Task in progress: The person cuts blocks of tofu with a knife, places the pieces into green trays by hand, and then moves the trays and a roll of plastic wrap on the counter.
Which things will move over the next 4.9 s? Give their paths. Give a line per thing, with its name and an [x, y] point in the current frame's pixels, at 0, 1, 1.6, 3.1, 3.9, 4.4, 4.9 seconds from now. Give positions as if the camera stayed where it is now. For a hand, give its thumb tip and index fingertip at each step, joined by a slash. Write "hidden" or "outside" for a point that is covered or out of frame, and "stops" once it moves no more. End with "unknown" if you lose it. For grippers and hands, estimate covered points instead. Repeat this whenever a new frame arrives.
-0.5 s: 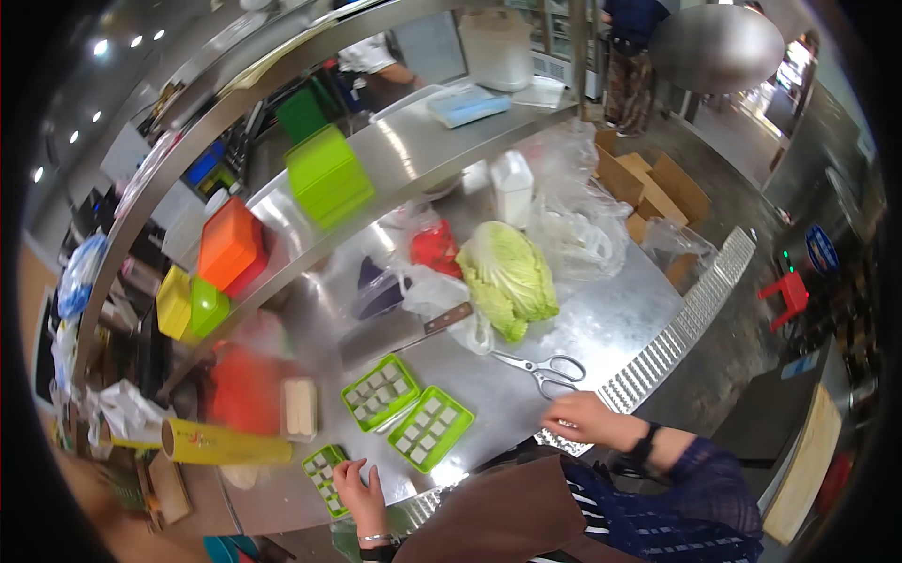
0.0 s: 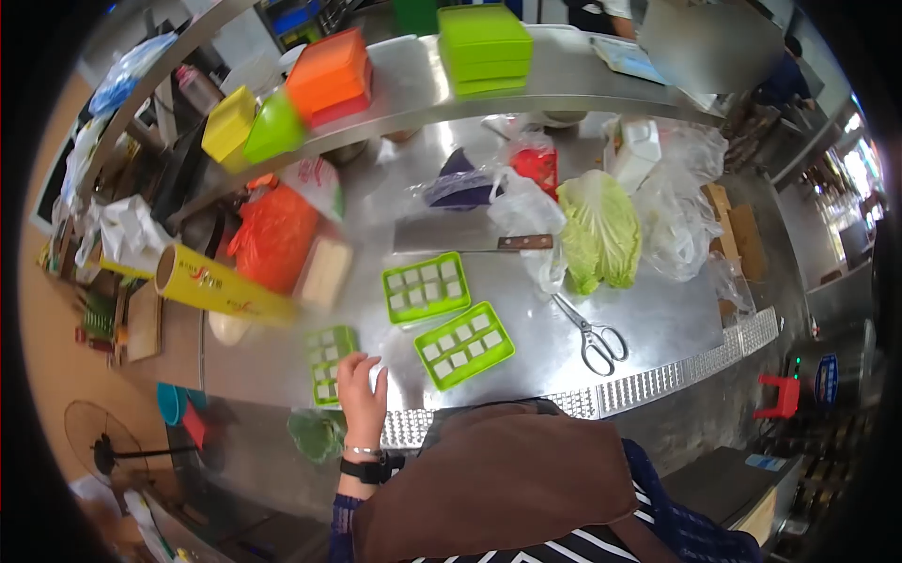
green tray of tofu cubes: [334, 366] [329, 363] [336, 364] [354, 349] [359, 348] [365, 340] [365, 340]
green tray of tofu cubes: [464, 346] [464, 346] [464, 346] [467, 346] [511, 337] [519, 329] [516, 330]
left hand: [382, 371]/[374, 360] [354, 386]/[346, 376] [312, 406]/[303, 394] [333, 381]/[332, 368] [342, 381]/[339, 367] [320, 370]/[304, 355] [237, 289]/[192, 281]
right hand: [626, 492]/[624, 490] [613, 435]/[607, 431] [556, 382]/[553, 378] [513, 349]/[515, 344] [556, 352]/[555, 342] [576, 340]/[569, 343] [577, 338]/[570, 347]

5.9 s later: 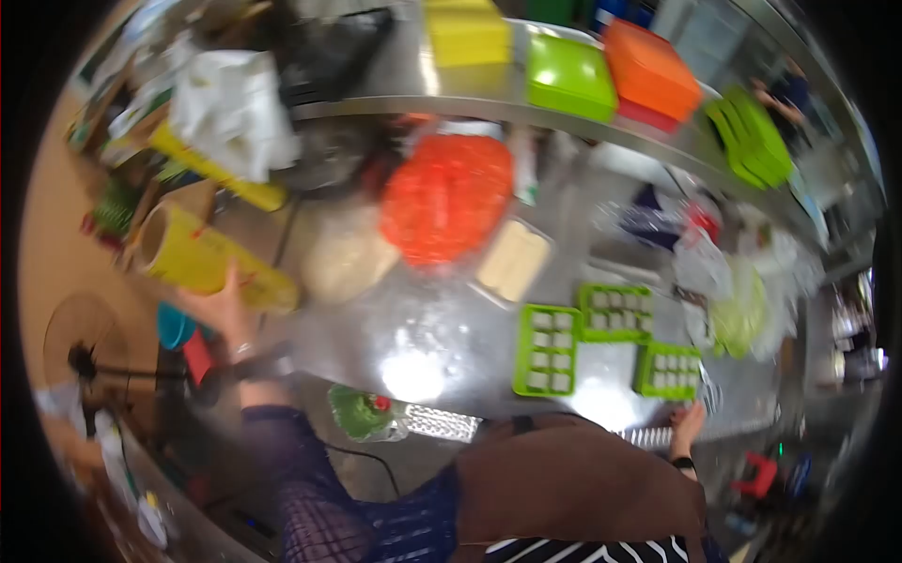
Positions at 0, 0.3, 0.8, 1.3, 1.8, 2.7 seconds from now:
clear plastic box of tofu rolls: [512, 260] [512, 260] [512, 260] [511, 260] [565, 212] [565, 212]
left hand: [228, 259]/[192, 265] [229, 260]/[211, 262] [235, 311]/[217, 310] [479, 294]/[469, 281] [545, 290]/[545, 286] [265, 307]/[254, 284]
right hand: [698, 401]/[690, 401] [692, 420]/[683, 417] [633, 423]/[632, 418] [588, 426]/[586, 414] [568, 412]/[568, 399] [570, 377]/[564, 366]

